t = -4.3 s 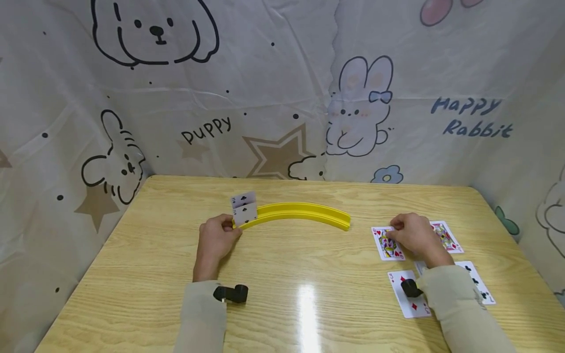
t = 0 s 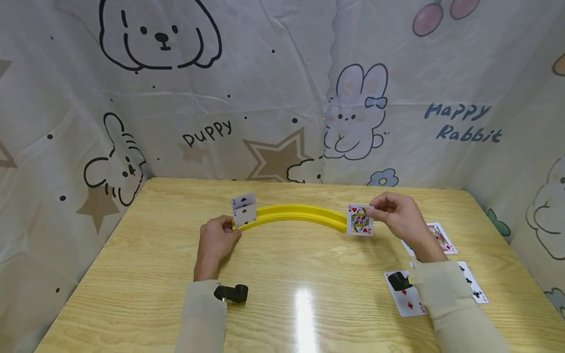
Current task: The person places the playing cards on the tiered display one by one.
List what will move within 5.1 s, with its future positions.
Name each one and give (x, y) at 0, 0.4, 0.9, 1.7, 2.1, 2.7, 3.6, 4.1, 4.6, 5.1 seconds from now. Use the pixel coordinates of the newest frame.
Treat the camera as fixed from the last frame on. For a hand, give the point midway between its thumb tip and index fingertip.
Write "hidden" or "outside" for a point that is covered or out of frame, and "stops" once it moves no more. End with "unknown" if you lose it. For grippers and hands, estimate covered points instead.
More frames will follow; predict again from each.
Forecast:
queen of hearts playing card: (360, 221) (352, 218) (344, 219) (324, 205) (313, 202) (298, 198) (280, 195) (276, 195) stops
right hand: (366, 208) (357, 207) (348, 205) (328, 194) (318, 192) (305, 189) (288, 186) (283, 187) stops

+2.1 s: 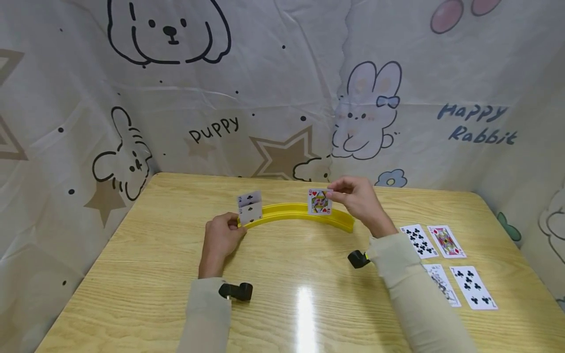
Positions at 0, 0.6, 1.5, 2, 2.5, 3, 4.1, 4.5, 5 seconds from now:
queen of hearts playing card: (320, 202) (304, 197) (287, 193) (282, 194) stops
right hand: (325, 192) (312, 188) (294, 186) (289, 186) (288, 186) (288, 188) (303, 190) (318, 196) (336, 206)

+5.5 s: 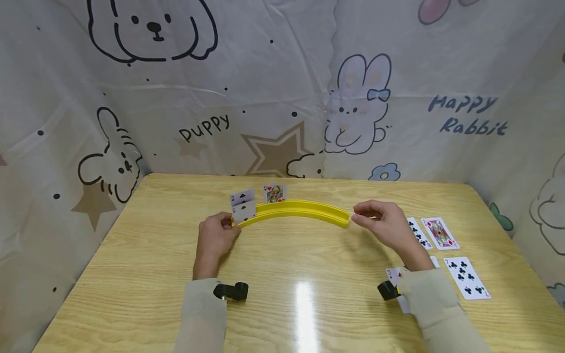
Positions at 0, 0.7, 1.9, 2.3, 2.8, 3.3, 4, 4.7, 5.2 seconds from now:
three of diamonds playing card: (398, 281) (398, 281) (398, 281) (398, 281) (409, 291) (409, 291) (409, 291) (407, 286) (400, 276)
right hand: (350, 212) (369, 227) (397, 258) (401, 263) (403, 268) (403, 269) (404, 269) (403, 263) (400, 254)

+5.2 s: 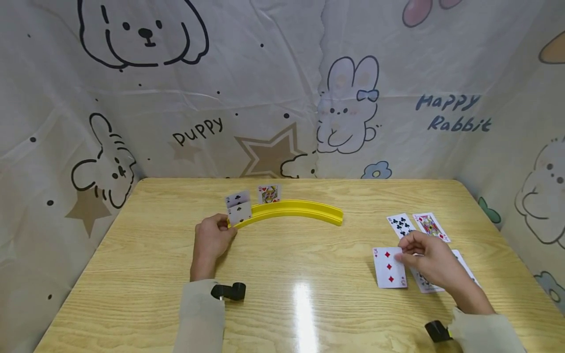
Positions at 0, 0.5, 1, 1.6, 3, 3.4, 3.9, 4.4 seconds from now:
three of diamonds playing card: (389, 267) (380, 254) (371, 246) (357, 233) (325, 209) (315, 206) (305, 205) (293, 204)
right hand: (393, 249) (386, 241) (377, 233) (364, 224) (332, 201) (322, 198) (312, 197) (300, 196)

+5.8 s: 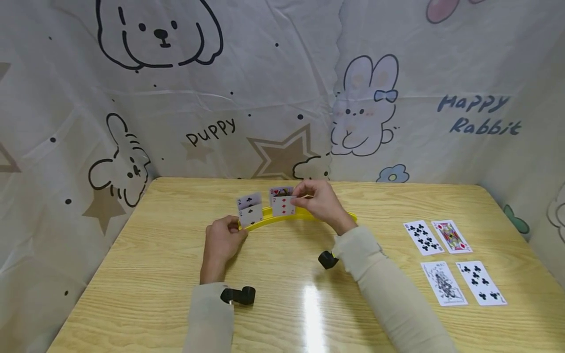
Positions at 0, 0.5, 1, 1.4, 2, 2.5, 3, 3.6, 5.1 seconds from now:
right hand: (292, 199) (292, 200) (291, 202) (295, 201) (312, 200) (330, 202) (348, 204) (371, 209) (413, 219)

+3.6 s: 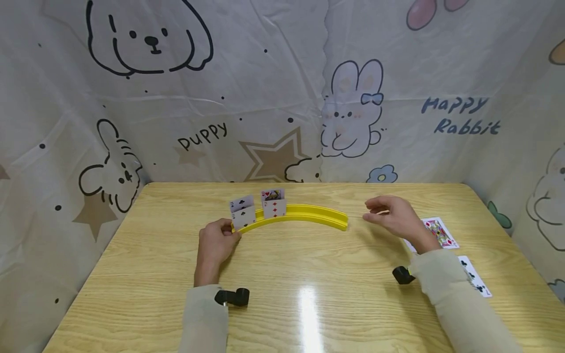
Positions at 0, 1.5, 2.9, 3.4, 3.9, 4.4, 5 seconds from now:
ten of clubs playing card: (412, 234) (412, 234) (412, 235) (412, 237) (411, 234) (407, 229) (402, 222)
right hand: (362, 209) (402, 217) (405, 221) (404, 223) (406, 219) (405, 213) (403, 208)

